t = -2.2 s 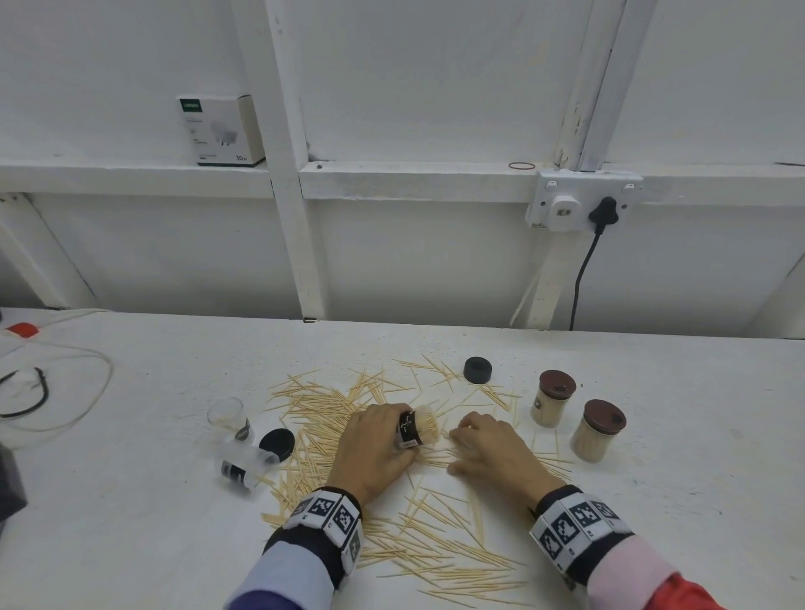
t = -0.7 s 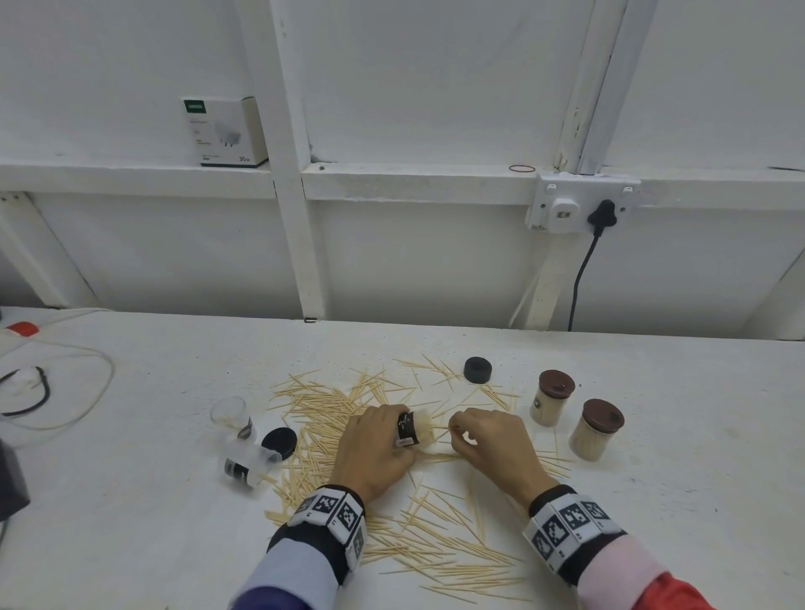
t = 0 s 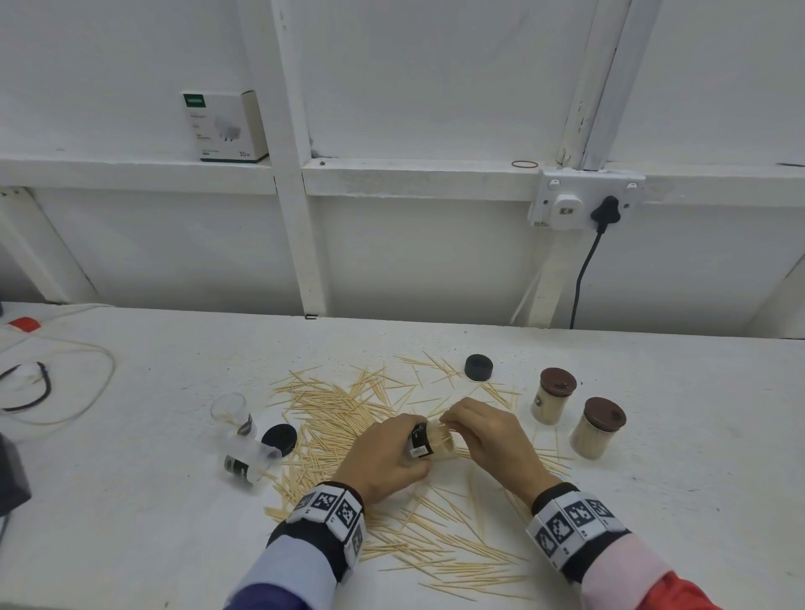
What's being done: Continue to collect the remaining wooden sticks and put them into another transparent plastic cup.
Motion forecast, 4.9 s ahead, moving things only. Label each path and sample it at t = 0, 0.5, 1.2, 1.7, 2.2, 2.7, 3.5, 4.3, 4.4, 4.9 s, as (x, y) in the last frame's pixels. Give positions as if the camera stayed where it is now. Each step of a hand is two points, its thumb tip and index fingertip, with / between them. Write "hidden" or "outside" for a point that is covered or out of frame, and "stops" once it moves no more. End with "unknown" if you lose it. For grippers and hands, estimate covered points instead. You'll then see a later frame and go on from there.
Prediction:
clear plastic cup with black label: (429, 440) (415, 425) (428, 425) (426, 436) (415, 428) (413, 429) (411, 428) (426, 436) (425, 427) (409, 404)
left hand: (430, 462)/(430, 428) (434, 442)/(418, 409) (428, 450)/(424, 397) (426, 447)/(424, 410) (408, 438)/(412, 404) (414, 439)/(411, 409) (413, 439)/(406, 421) (441, 456)/(429, 416) (442, 449)/(427, 409) (428, 422)/(403, 382)
right hand: (452, 425)/(445, 421) (431, 440)/(422, 391) (439, 448)/(427, 413) (428, 455)/(424, 409) (435, 460)/(435, 408) (464, 445)/(462, 450) (455, 425)/(453, 424) (432, 405)/(420, 399) (426, 381)/(414, 375) (475, 382)/(481, 357)

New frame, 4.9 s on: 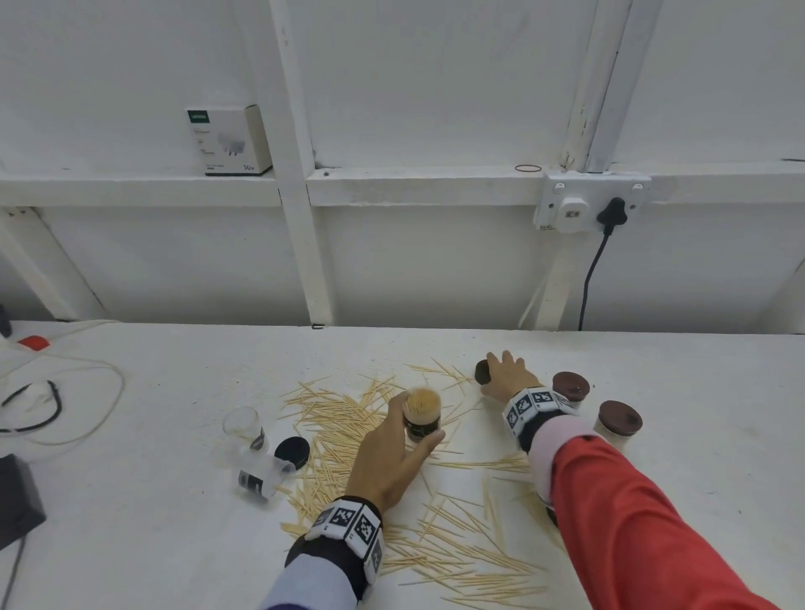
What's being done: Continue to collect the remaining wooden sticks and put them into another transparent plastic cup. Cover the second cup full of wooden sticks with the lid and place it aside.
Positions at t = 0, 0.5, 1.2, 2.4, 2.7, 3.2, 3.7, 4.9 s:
clear plastic cup with black label: (423, 414) (425, 420) (421, 425) (439, 408) (540, 357) (547, 364) (554, 370) (554, 370)
black round lid: (484, 371) (476, 368) (426, 402) (452, 386) (539, 337) (549, 347) (559, 358) (559, 358)
clear plastic cup with black label: (263, 474) (263, 474) (263, 474) (263, 474) (263, 474) (263, 474) (270, 474) (317, 427)
left hand: (442, 431)/(415, 391) (442, 438)/(419, 402) (436, 437)/(422, 407) (439, 439)/(412, 391) (425, 435)/(414, 398) (379, 427)/(386, 402) (259, 485)/(287, 452) (321, 450)/(314, 406)
right hand: (486, 388)/(490, 362) (469, 376)/(475, 355) (430, 415)/(416, 394) (440, 386)/(454, 377) (544, 350)/(537, 339) (528, 350)/(528, 322) (401, 399)/(390, 372) (354, 458)/(370, 404)

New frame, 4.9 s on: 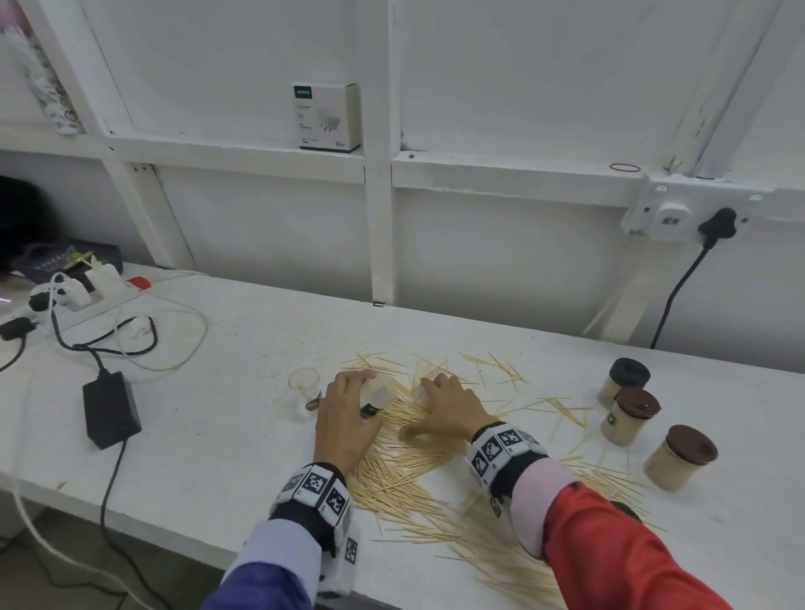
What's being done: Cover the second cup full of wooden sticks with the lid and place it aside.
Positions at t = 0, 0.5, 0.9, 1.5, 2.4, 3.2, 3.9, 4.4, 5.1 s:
clear plastic cup with black label: (375, 396) (378, 398) (384, 397) (384, 393) (376, 394) (391, 402) (400, 412) (404, 407) (405, 401)
left hand: (374, 419)/(373, 376) (379, 417)/(376, 379) (388, 415)/(383, 379) (380, 418)/(380, 378) (373, 413)/(375, 380) (390, 422)/(387, 390) (403, 431)/(402, 395) (409, 421)/(401, 383) (410, 418)/(403, 379)
right hand: (403, 432)/(422, 385) (404, 436)/(424, 407) (415, 420)/(422, 404) (443, 405)/(430, 397) (436, 403)/(421, 395) (441, 435)/(419, 409) (425, 408)/(415, 396) (432, 402)/(408, 384) (433, 399)/(410, 381)

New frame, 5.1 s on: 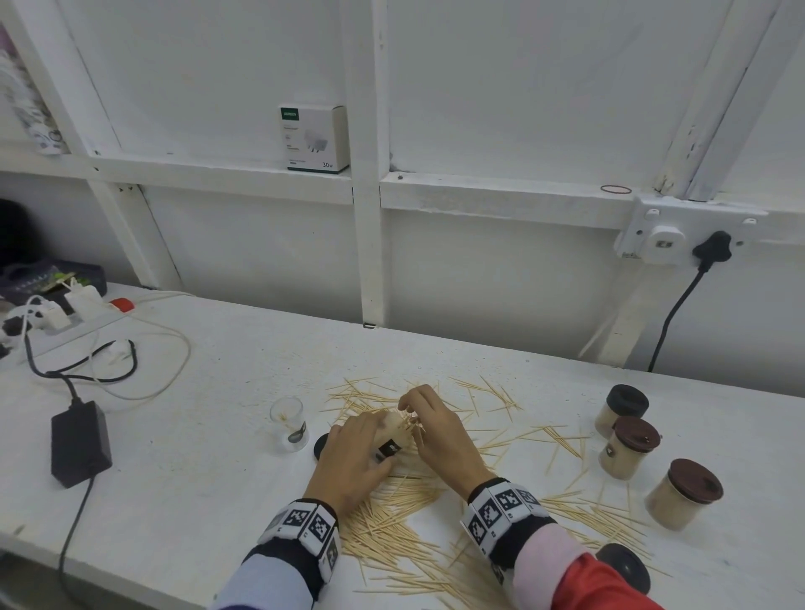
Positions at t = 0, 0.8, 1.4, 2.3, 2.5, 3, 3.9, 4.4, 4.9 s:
clear plastic cup with black label: (392, 434) (391, 424) (394, 432) (391, 430) (390, 429) (391, 431) (378, 416) stops
left hand: (398, 451)/(391, 408) (391, 446)/(387, 403) (403, 446)/(393, 398) (397, 443)/(385, 402) (397, 444)/(386, 402) (397, 443)/(382, 402) (381, 434)/(366, 396) stops
right hand: (422, 430)/(398, 412) (398, 416)/(392, 392) (401, 448)/(397, 408) (500, 408)/(496, 397) (483, 418)/(472, 409) (443, 474)/(415, 458) (361, 537)/(398, 438) (369, 508)/(401, 445) (372, 505)/(400, 465)

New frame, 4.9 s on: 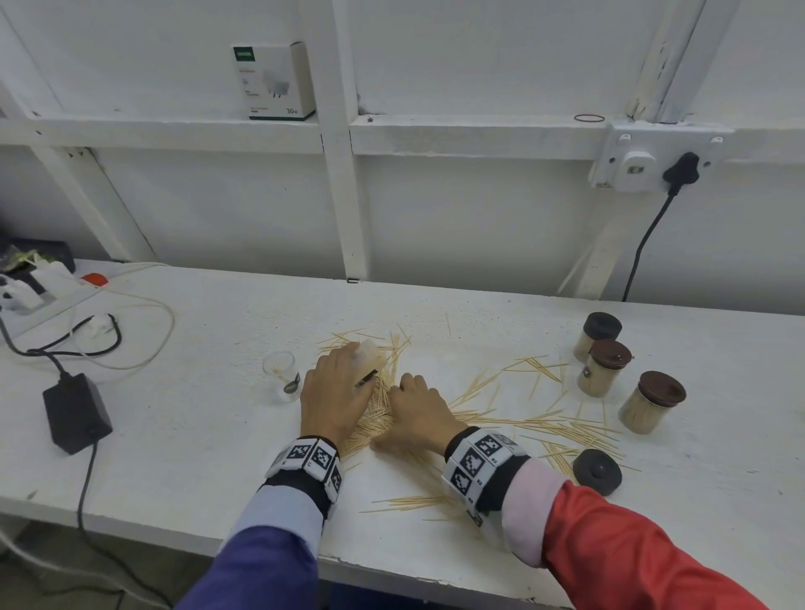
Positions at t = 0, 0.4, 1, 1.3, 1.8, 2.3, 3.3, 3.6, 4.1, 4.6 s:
clear plastic cup with black label: (367, 361) (367, 362) (368, 364) (368, 365) (371, 364) (377, 363) (387, 375) (390, 380) (390, 381) (384, 379)
bunch of wooden sticks: hidden hidden (388, 400) (385, 396) (392, 393) (407, 381) (437, 331) (435, 307) (415, 312) (403, 323)
left hand: (373, 379)/(356, 344) (373, 379)/(358, 344) (374, 381)/(357, 345) (375, 382)/(357, 345) (380, 381)/(362, 346) (377, 379)/(366, 344) (395, 388)/(378, 350) (400, 395)/(381, 355) (405, 396)/(386, 360) (399, 389)/(379, 355)
right hand: (370, 440)/(394, 404) (372, 435)/(397, 406) (393, 419)/(398, 408) (405, 397)/(397, 393) (413, 389)/(408, 387) (423, 390)/(429, 389) (427, 327)/(429, 339) (423, 302)/(425, 315) (404, 313)/(401, 323) (395, 321)/(389, 331)

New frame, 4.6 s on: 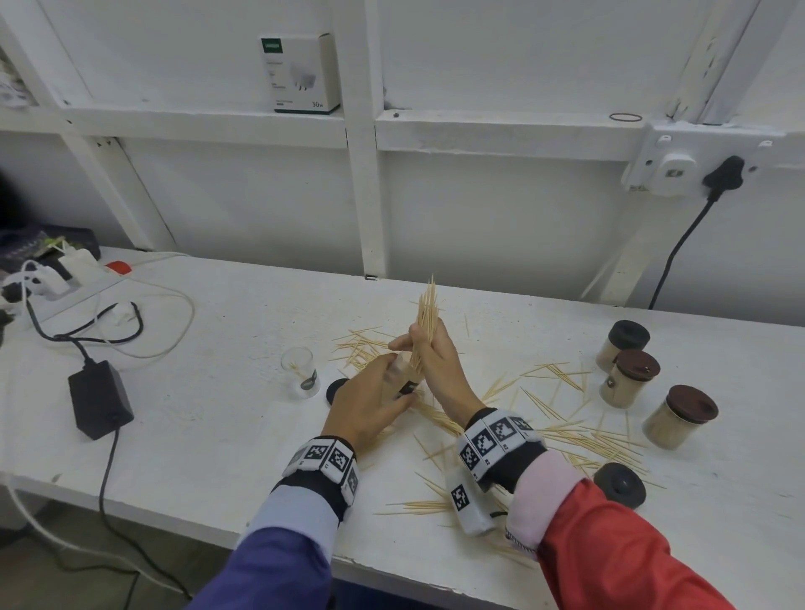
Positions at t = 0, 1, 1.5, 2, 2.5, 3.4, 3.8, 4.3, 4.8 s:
bunch of wooden sticks: (424, 325) (415, 358) (413, 359) (414, 364) (409, 363) (410, 374) (417, 377) stops
right hand: (416, 323)/(408, 331) (413, 347)/(402, 341) (413, 351)/(397, 350) (417, 342)/(406, 330) (418, 352)/(410, 342) (414, 385)/(411, 359) (423, 379)/(423, 365) (438, 449)/(460, 406) (442, 451)/(456, 413)

